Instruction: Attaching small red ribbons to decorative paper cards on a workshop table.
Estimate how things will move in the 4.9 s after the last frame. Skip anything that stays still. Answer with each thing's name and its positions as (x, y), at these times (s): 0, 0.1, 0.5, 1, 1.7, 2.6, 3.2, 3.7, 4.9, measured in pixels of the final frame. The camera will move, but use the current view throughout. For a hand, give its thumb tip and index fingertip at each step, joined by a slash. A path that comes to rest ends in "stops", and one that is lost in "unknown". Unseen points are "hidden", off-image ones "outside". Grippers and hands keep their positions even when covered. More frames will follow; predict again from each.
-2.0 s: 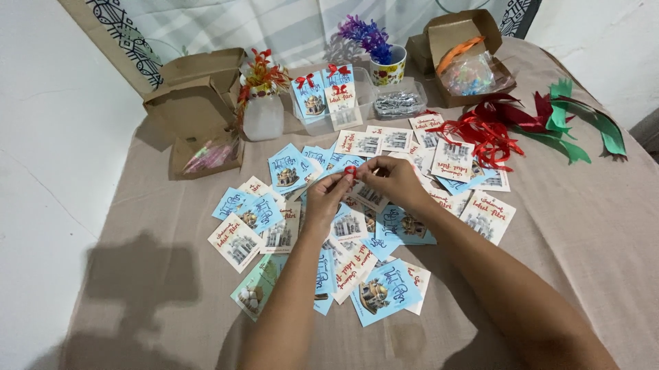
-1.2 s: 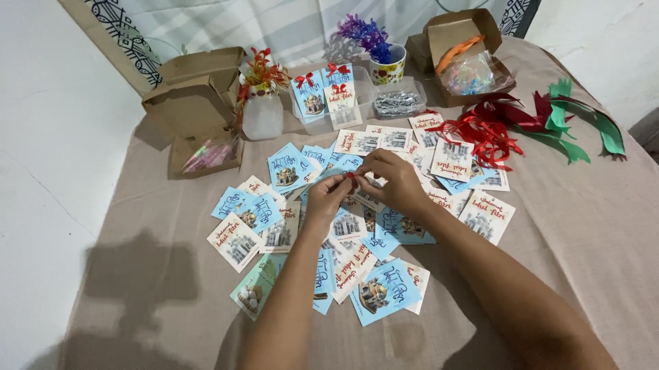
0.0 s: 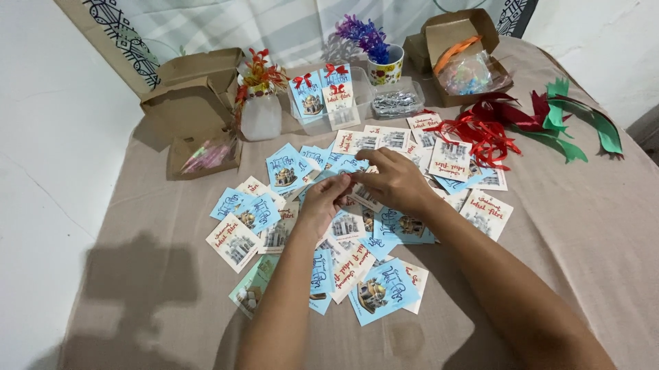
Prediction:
cream Idul Fitri greeting card: (366, 196) (366, 196) (368, 190) (368, 193) (369, 194) (369, 195) (369, 195) (377, 183) (376, 184)
right hand: (360, 176)/(351, 178) (361, 172)/(350, 178) (371, 168)/(359, 151) (356, 181)/(356, 177) (358, 180)/(359, 180) (358, 179)/(360, 177) (358, 181)/(360, 178) (387, 144)/(385, 144) (378, 98)/(399, 112)

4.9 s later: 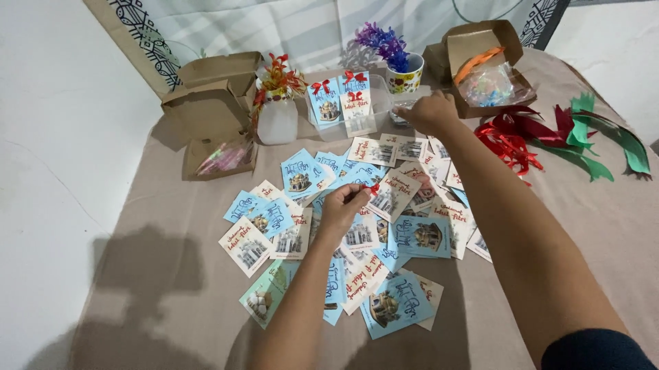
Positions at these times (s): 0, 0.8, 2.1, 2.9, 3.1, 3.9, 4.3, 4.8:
cream Idul Fitri greeting card: (393, 195) (392, 196) (383, 205) stops
small red ribbon bow: (373, 189) (372, 189) (364, 178) (363, 179) (361, 179) (360, 179) (361, 186) (366, 188)
silver twist tie: hidden (417, 104) (368, 183) (368, 189) (365, 190) hidden hidden hidden
left hand: (370, 192)/(371, 193) (369, 192)/(370, 194) (359, 178)/(362, 179) (360, 180)/(363, 183) (358, 178)/(359, 184) (355, 180)/(357, 184) (364, 187)/(365, 188) (363, 188)/(366, 191)
right hand: (398, 107)/(419, 122) (419, 101)/(414, 100) (367, 186)/(364, 182) (363, 190)/(363, 188) (362, 195)/(361, 188) (367, 189)/(365, 190) (371, 188)/(367, 186) (369, 192)/(365, 182)

